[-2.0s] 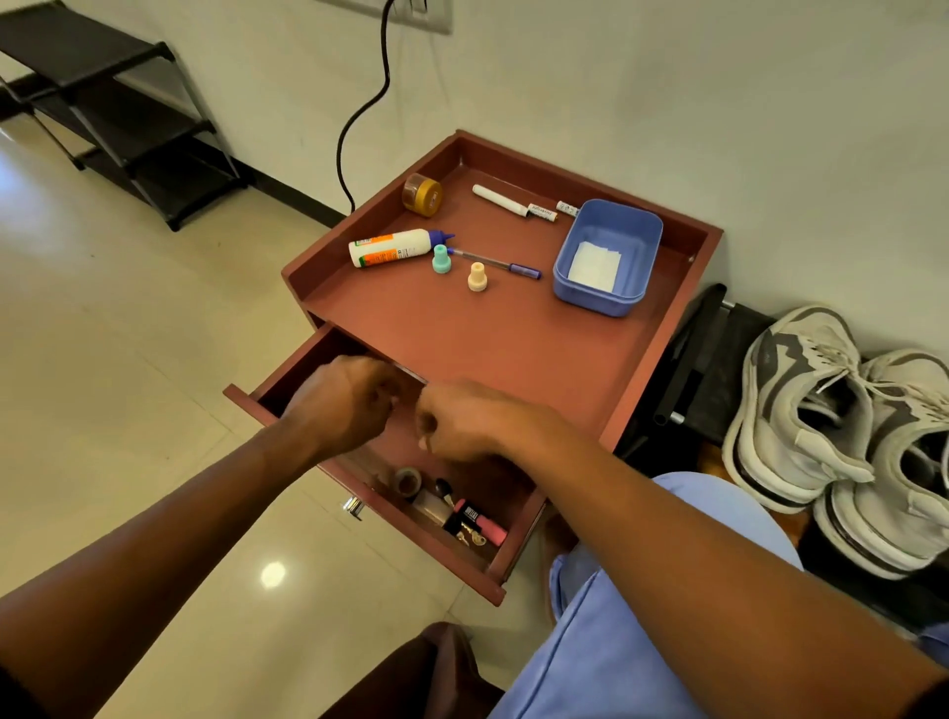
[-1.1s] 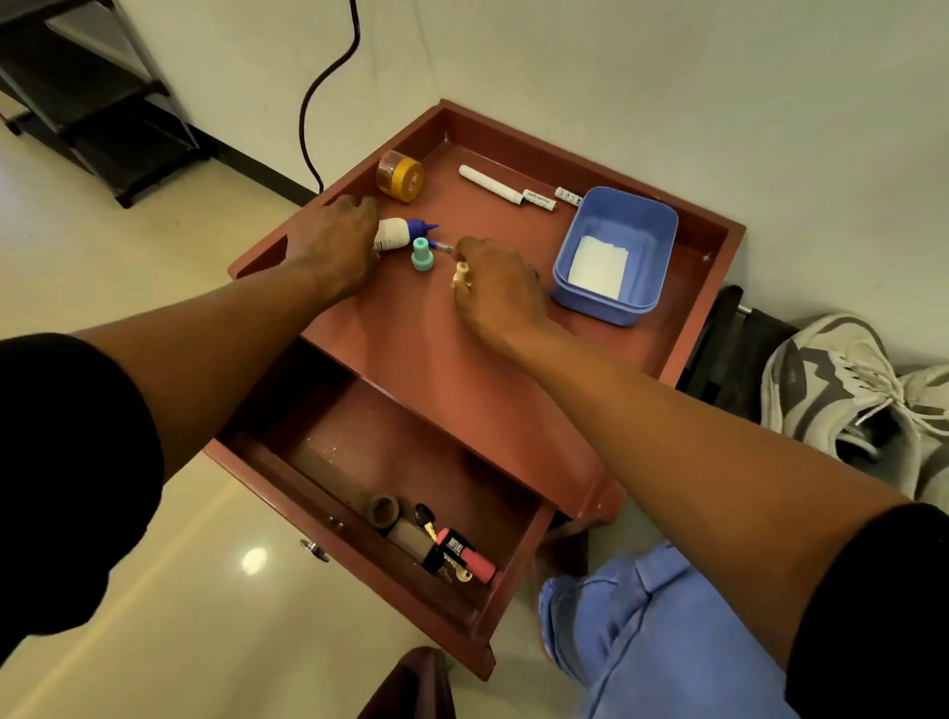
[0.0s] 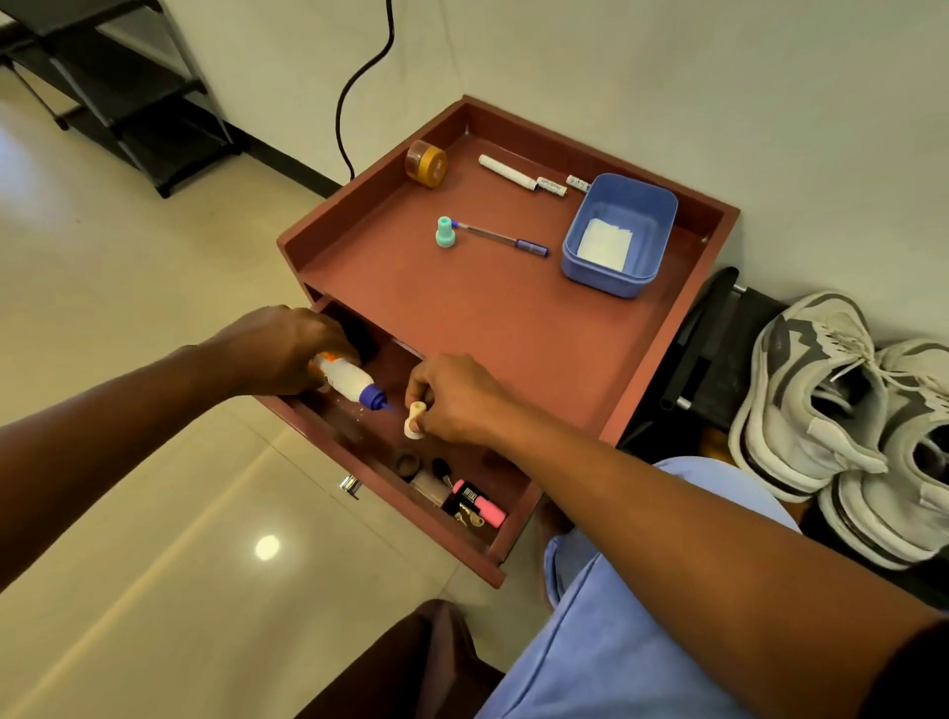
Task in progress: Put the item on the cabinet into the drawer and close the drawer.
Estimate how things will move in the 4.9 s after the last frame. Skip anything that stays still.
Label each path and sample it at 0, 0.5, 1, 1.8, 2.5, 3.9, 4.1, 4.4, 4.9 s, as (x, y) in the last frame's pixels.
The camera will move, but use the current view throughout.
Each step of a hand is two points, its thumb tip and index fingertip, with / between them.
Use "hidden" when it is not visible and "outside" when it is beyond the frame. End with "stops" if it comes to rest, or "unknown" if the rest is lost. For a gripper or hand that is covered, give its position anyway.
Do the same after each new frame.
white glue bottle with blue cap: (347, 379) (357, 422) (360, 416) (359, 431) (338, 407) stops
small cream bottle: (415, 421) (423, 428) (418, 442) (430, 460) stops
small teal bottle: (445, 231) (445, 231) (445, 231) (445, 231) (445, 231) (410, 324) (391, 394) (401, 409) (424, 435)
blue ballpoint pen: (501, 239) (501, 239) (501, 239) (501, 239) (501, 239) (442, 275) (411, 348) (433, 421) (411, 400)
left hand: (322, 389)/(356, 357) (345, 402)/(361, 388) (375, 433)/(357, 401) (365, 426)/(383, 421) (402, 302)/(412, 295) (411, 333)/(411, 317) (389, 405)/(392, 390) (394, 411)/(396, 397) (410, 433)/(416, 413)
right hand: (418, 428)/(416, 411) (438, 430)/(425, 419) (432, 438)/(421, 434) (434, 450)/(427, 438) (423, 380)/(415, 381) (454, 319)/(477, 310) (434, 392)/(448, 377) (452, 450)/(459, 434) unknown

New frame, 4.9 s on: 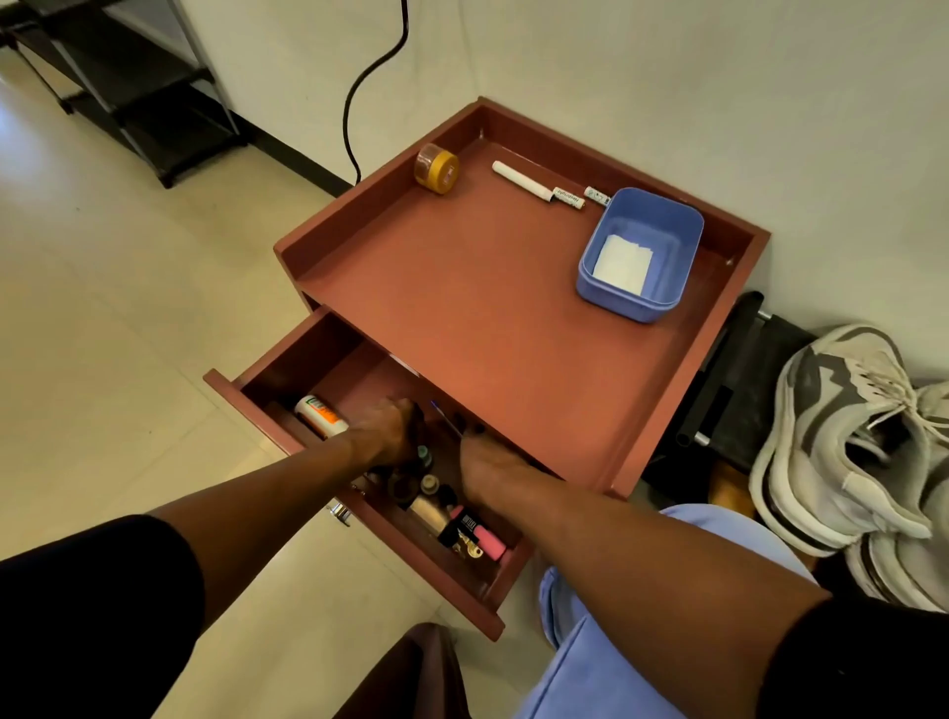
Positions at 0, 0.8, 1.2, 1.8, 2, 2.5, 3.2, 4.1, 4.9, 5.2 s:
blue ballpoint pen: (410, 421) (380, 387) (363, 411) (363, 435) stops
white marker: (522, 181) (522, 181) (522, 181) (522, 181) (522, 181) (522, 181) (533, 187) (499, 214) (367, 415) (357, 407)
small white eraser: (568, 197) (568, 197) (568, 197) (568, 197) (568, 197) (568, 197) hidden (539, 201) (409, 456) (391, 445)
left hand: (407, 453)/(415, 431) (311, 393)/(308, 360) (306, 394)/(299, 340) (296, 414)/(303, 343) (297, 421)/(308, 343) (407, 273)/(410, 265) (512, 189)/(532, 154) (488, 209)/(505, 198) (354, 418)/(365, 399) (344, 397)/(350, 378)

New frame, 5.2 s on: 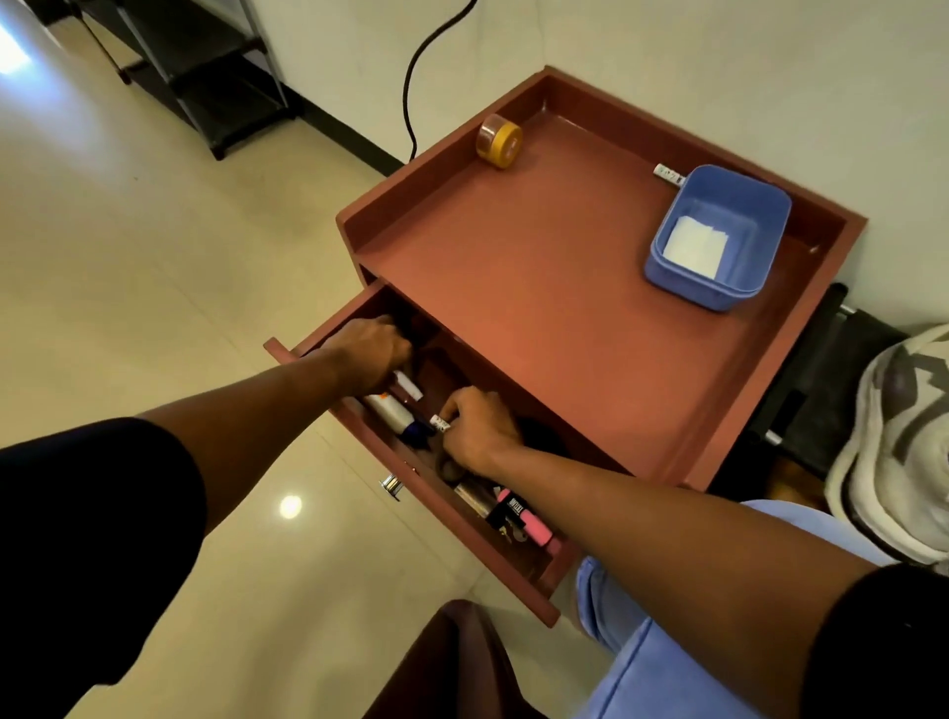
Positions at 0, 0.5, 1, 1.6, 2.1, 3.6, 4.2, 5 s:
small white eraser: (440, 424) (439, 424) (443, 429) (441, 435) (460, 438) stops
small white eraser: (669, 175) (669, 175) (669, 175) (669, 175) (669, 175) (631, 153) (513, 324) (507, 463)
small jar with yellow lid: (498, 141) (498, 141) (498, 141) (498, 141) (498, 141) (526, 142) (472, 309) (463, 404)
left hand: (396, 373)/(401, 355) (401, 380)/(408, 357) (396, 386)/(407, 372) (395, 369)/(423, 368) (476, 273)/(490, 269) (505, 161)/(524, 117) (464, 355)/(475, 286) (449, 417)/(469, 361)
right hand: (456, 435)/(447, 422) (436, 434)/(446, 417) (451, 436)/(457, 420) (451, 438)/(445, 415) (562, 271)/(550, 266) (659, 156)/(647, 146) (505, 337)/(516, 325) (513, 474)/(518, 449)

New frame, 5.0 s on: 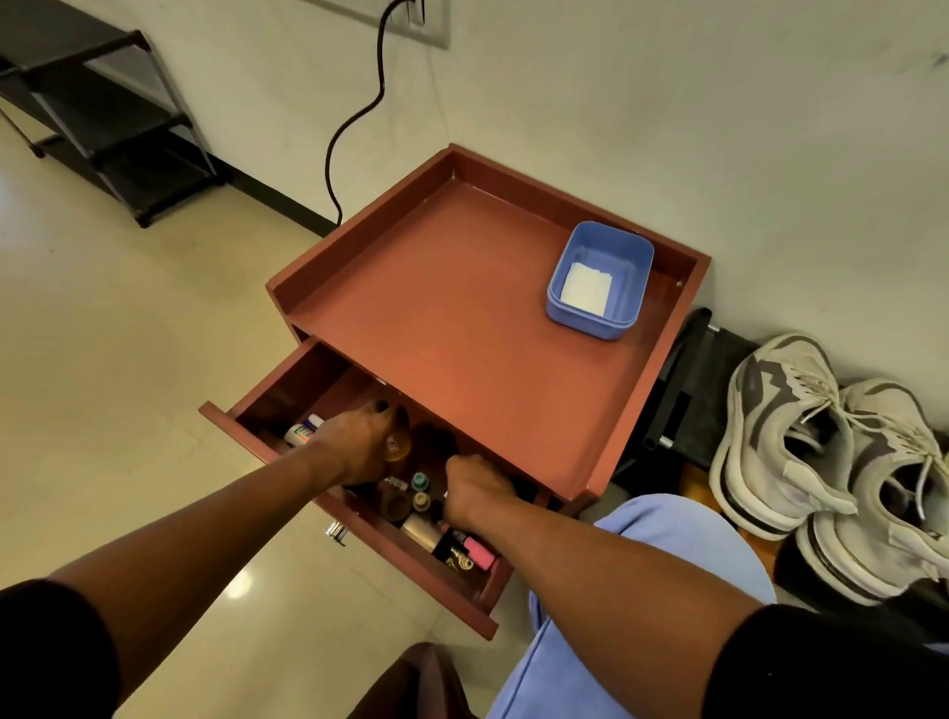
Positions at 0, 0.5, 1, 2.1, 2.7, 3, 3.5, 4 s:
small jar with yellow lid: (394, 443) (399, 443) (394, 448) (419, 502) (419, 502) hidden hidden hidden
red-brown drawer with metal knob: (378, 480) (378, 480) (378, 480) (374, 489) (394, 461) (405, 442) (422, 417) (422, 412)
left hand: (388, 458)/(403, 404) (390, 453)/(407, 408) (379, 472)/(405, 416) (325, 510)/(384, 376) (353, 463)/(406, 358) (363, 445)/(401, 367) (401, 411)/(405, 370) (404, 404)/(404, 369)
right hand: (451, 504)/(455, 480) (452, 490)/(453, 470) (456, 498)/(458, 476) (387, 562)/(462, 418) (428, 514)/(470, 417) (450, 483)/(462, 416) (480, 443)/(471, 403) (481, 442)/(470, 398)

